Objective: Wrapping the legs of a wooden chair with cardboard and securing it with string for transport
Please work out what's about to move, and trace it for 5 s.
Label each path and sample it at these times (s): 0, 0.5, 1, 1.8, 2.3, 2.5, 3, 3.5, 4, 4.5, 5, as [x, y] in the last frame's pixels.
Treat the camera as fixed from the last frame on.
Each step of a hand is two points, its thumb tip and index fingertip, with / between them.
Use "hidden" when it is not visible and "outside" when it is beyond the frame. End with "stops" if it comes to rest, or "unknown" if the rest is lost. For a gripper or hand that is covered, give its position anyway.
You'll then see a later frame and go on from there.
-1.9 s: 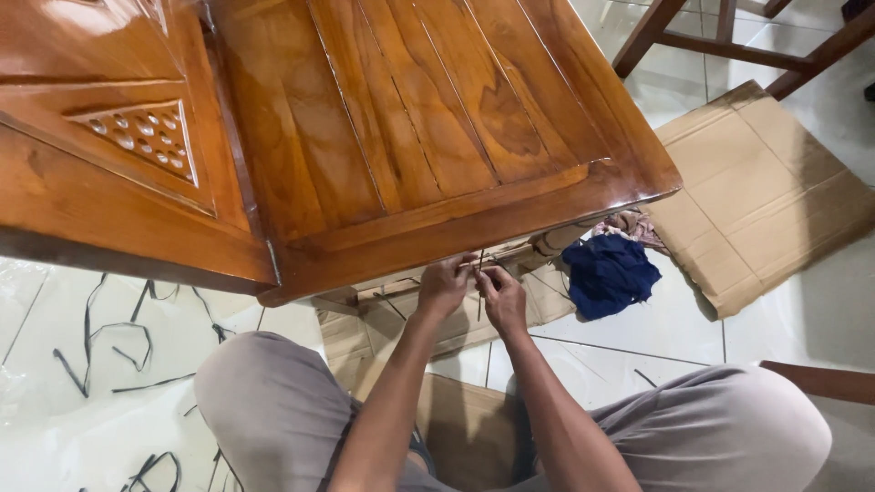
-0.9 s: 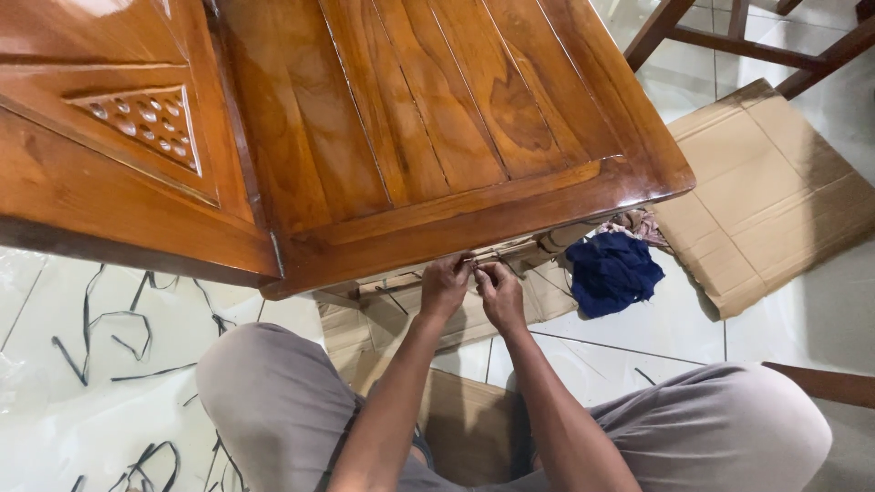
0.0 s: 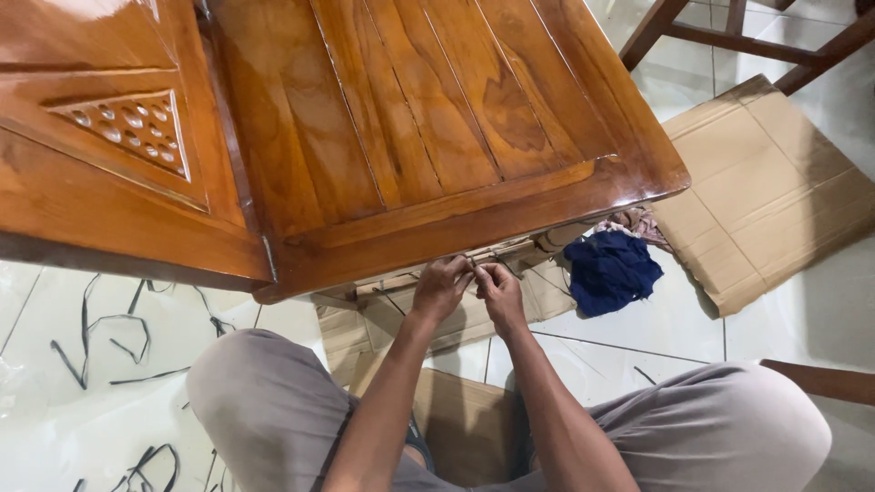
left hand: [473, 277]/[470, 274] [466, 260]/[465, 264] [464, 257]/[462, 268] [471, 260]/[473, 271] [472, 259]/[471, 269] [472, 258]/[469, 269] [470, 257]/[468, 265] [475, 271]/[469, 263] stops
right hand: [477, 268]/[473, 270] [478, 274]/[477, 274] [480, 279]/[483, 287] [479, 284]/[476, 282] stops

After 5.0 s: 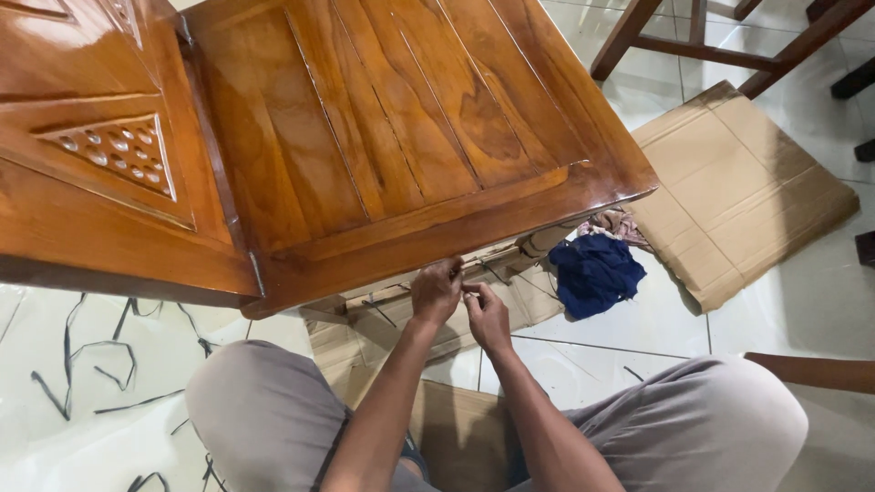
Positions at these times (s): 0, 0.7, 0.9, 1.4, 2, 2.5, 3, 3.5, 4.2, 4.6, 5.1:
right hand: [466, 296]/[459, 287] [476, 294]/[471, 273] [468, 288]/[465, 279] [468, 278]/[462, 277] [468, 273]/[470, 270] [465, 280]/[461, 274] [466, 281]/[461, 277] [465, 279]/[461, 277] [467, 287]/[467, 288] stops

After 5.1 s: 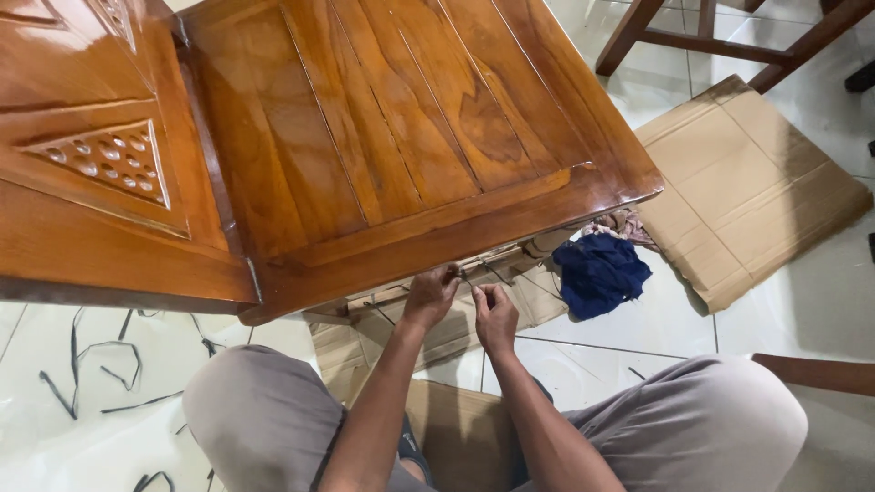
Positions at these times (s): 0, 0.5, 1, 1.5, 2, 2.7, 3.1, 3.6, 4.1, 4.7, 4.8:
glossy wooden chair: [350, 161] [350, 161] [350, 161] [350, 161] [350, 161] [350, 161] [350, 161] [344, 136] [365, 97] [351, 106] [351, 104]
black tie string: [466, 279] [465, 280] [468, 283] [469, 284] [467, 278] [448, 275] [462, 272] hidden hidden hidden hidden
left hand: [462, 280]/[459, 271] [461, 279]/[459, 279] [462, 279]/[459, 278] [456, 292]/[456, 280] [452, 294]/[450, 291] [394, 297]/[392, 298] [344, 306]/[325, 311] [344, 298]/[315, 283] [366, 289]/[335, 264] [317, 260]/[321, 233] [296, 253]/[335, 230]
right hand: [475, 290]/[475, 292] [474, 293]/[471, 297] [478, 301]/[476, 306] [482, 310]/[481, 314] [488, 303]/[487, 306] [496, 271]/[515, 266] [468, 275]/[468, 278] [463, 274]/[482, 259] [474, 237]/[486, 219] [471, 200]/[499, 173] [471, 189]/[492, 161]

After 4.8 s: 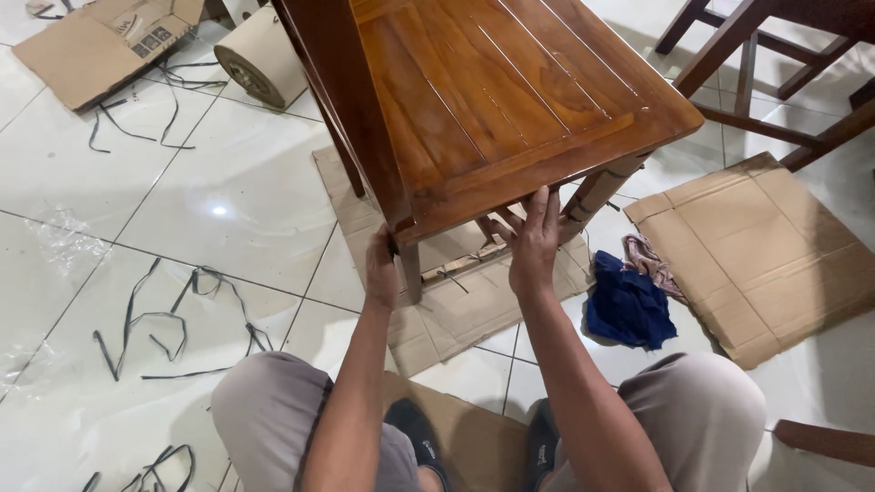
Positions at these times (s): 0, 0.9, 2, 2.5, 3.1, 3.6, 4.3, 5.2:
glossy wooden chair: [455, 116] [473, 119] [415, 134] stops
left hand: [374, 236]/[406, 224] [448, 266]/[457, 265] [490, 310]/[480, 312] [498, 363]/[495, 363] [522, 381]/[520, 383] [503, 372]/[503, 374] [395, 364]/[397, 363] [287, 362]/[268, 357]
right hand: [545, 189]/[557, 176] [565, 190]/[570, 174] [512, 320]/[514, 322] [505, 369]/[504, 367] [529, 390]/[528, 384] [515, 376]/[510, 369] [408, 368]/[403, 360] [353, 430]/[349, 411]

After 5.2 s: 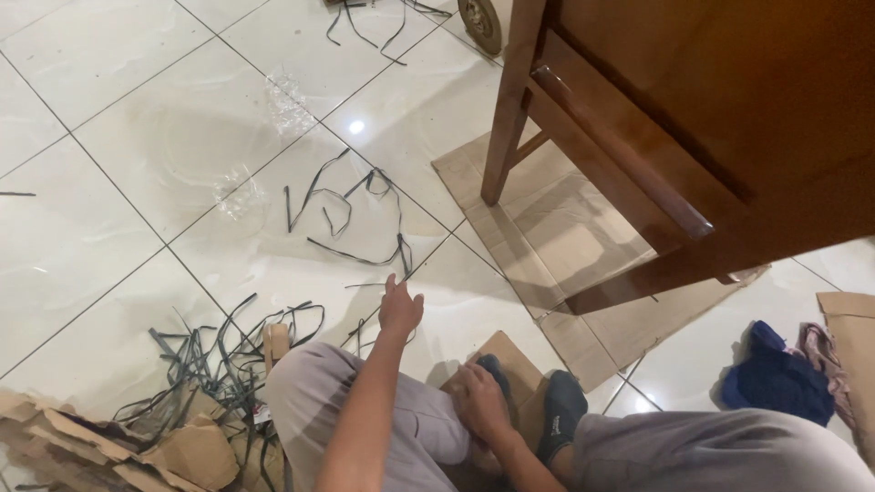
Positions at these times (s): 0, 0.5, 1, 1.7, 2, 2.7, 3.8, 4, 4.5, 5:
black plastic string: [366, 261] [365, 261] [409, 275] [513, 341] [525, 338] [571, 354] [520, 333] [530, 331] [617, 344] [685, 411]
left hand: [419, 297]/[403, 286] [393, 282]/[385, 274] [423, 290]/[425, 283] [505, 350]/[510, 345] [505, 344]/[509, 341] [506, 329]/[507, 329] [495, 322]/[493, 323] [497, 313]/[494, 315] [566, 337]/[566, 334] [643, 393]/[643, 392]
right hand: [459, 387]/[460, 367] [458, 380]/[458, 365] [459, 371]/[457, 360] [546, 315]/[534, 312] [572, 312]/[564, 307] [662, 358]/[654, 347] [534, 339]/[533, 349] [554, 345]/[551, 354] [615, 377]/[609, 379] [664, 441]/[672, 430]

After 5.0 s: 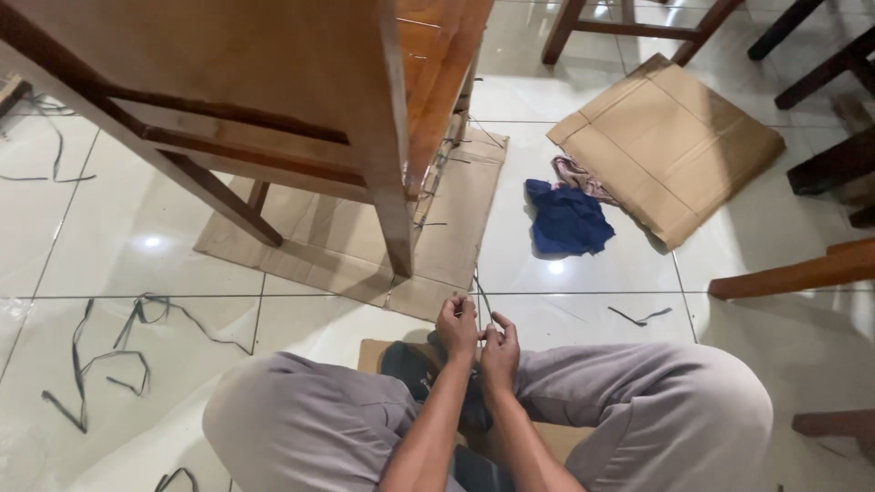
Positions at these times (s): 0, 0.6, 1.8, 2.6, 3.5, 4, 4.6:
black plastic string: [483, 298] [515, 278] [375, 337] outside outside outside outside
left hand: [468, 303]/[469, 301] [525, 296]/[525, 299] [358, 325]/[343, 314] outside outside outside outside
right hand: [491, 328]/[494, 315] [524, 319]/[520, 317] [391, 349]/[387, 343] outside outside outside outside

